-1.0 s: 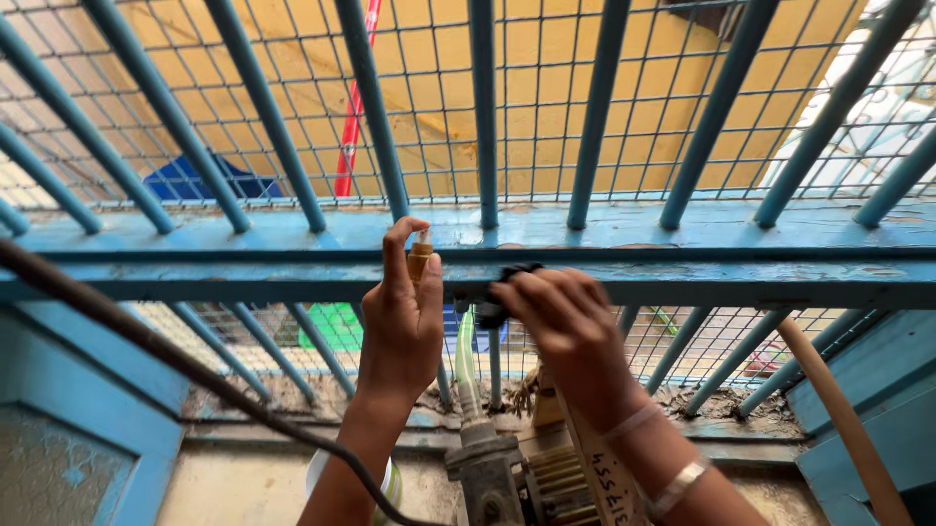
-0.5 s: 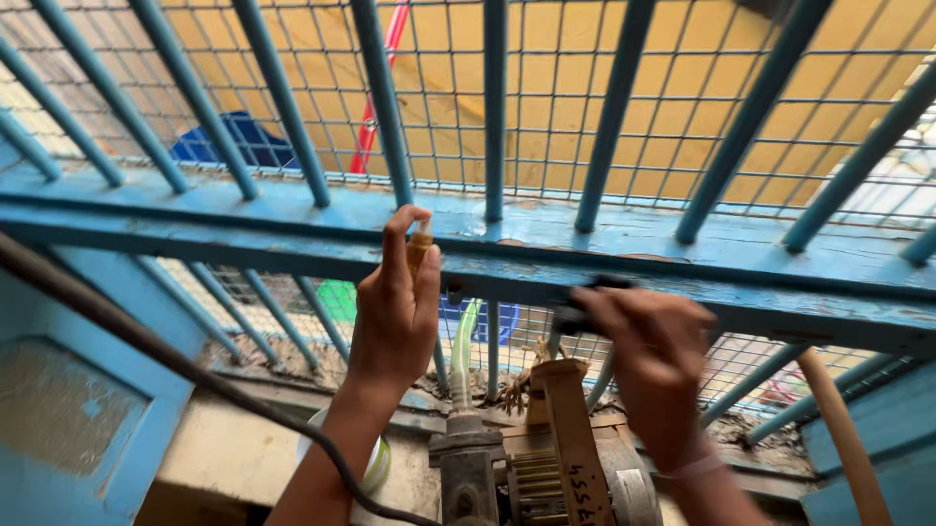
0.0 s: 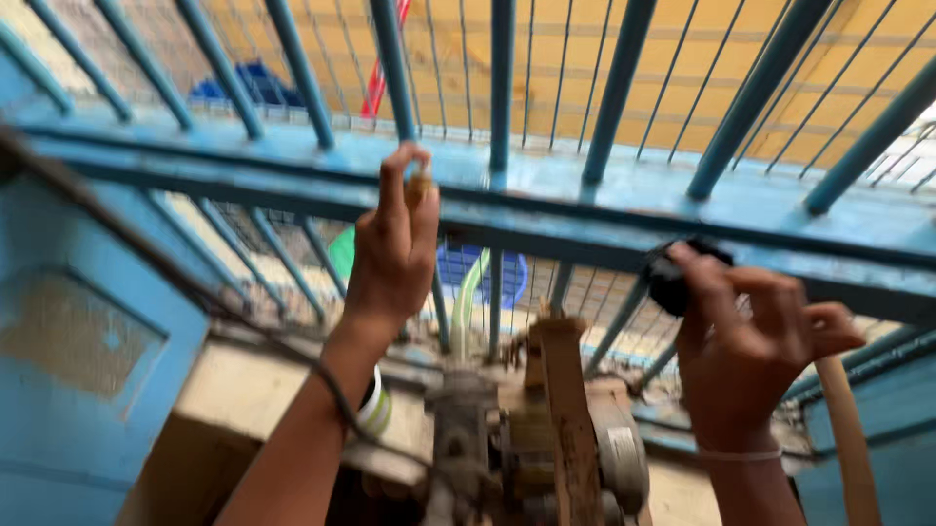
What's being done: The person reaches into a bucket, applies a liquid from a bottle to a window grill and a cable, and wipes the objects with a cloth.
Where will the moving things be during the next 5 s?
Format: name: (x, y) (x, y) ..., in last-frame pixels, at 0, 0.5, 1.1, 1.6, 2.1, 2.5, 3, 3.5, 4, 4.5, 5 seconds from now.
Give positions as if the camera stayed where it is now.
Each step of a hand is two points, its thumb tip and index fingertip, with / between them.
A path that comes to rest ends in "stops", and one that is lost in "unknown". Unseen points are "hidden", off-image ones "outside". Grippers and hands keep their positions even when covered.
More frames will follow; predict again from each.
small amber spray bottle: (417, 196) (427, 199) (418, 209) (429, 217) (212, 266) (239, 358) (637, 189) (636, 185) (633, 185) (633, 258) (624, 259)
black cloth: (679, 275) (594, 265) (611, 285) (580, 275) (700, 281) (747, 293) (848, 300) (829, 302) (776, 301) (847, 432) (753, 358)
left hand: (430, 192)/(421, 157) (437, 195)/(431, 159) (431, 204)/(425, 161) (435, 211)/(430, 176) (327, 242)/(320, 203) (370, 239)/(349, 183) (660, 187)/(650, 121) (662, 181)/(652, 119) (659, 183)/(652, 122) (649, 270)/(663, 213) (637, 269)/(653, 210)
right hand: (687, 276)/(674, 255) (604, 269)/(602, 243) (601, 281)/(611, 253) (601, 284)/(613, 272) (717, 286)/(742, 274) (761, 303)/(774, 292) (878, 309)/(888, 290) (810, 304)/(834, 288) (783, 300)/(795, 283) (878, 423)/(887, 421) (787, 352)/(791, 347)

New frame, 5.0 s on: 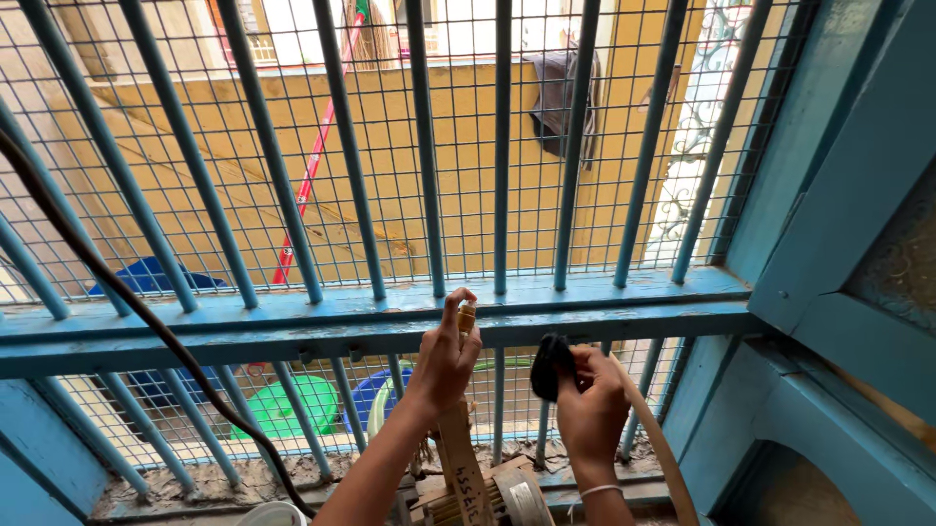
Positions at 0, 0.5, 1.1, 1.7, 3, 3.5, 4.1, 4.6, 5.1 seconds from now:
small amber spray bottle: (464, 324) (440, 336) (438, 333) (501, 313) (522, 322) (524, 318) (515, 319) (506, 320) (488, 314)
black cloth: (551, 367) (503, 332) (560, 319) (644, 315) (637, 342) (597, 351) (608, 350) (639, 351) (617, 347)
left hand: (473, 329)/(470, 294) (449, 335)/(442, 302) (451, 338)/(445, 302) (511, 314)/(502, 282) (536, 323)/(523, 285) (540, 322)/(527, 282) (533, 320)/(520, 280) (525, 321)/(511, 283) (506, 316)/(491, 278)
right hand: (563, 357)/(567, 355) (517, 341)/(510, 328) (548, 322)/(551, 313) (665, 318)/(656, 299) (632, 340)/(643, 343) (599, 346)/(605, 341) (620, 351)/(611, 350) (644, 343)/(644, 341) (604, 341)/(614, 339)

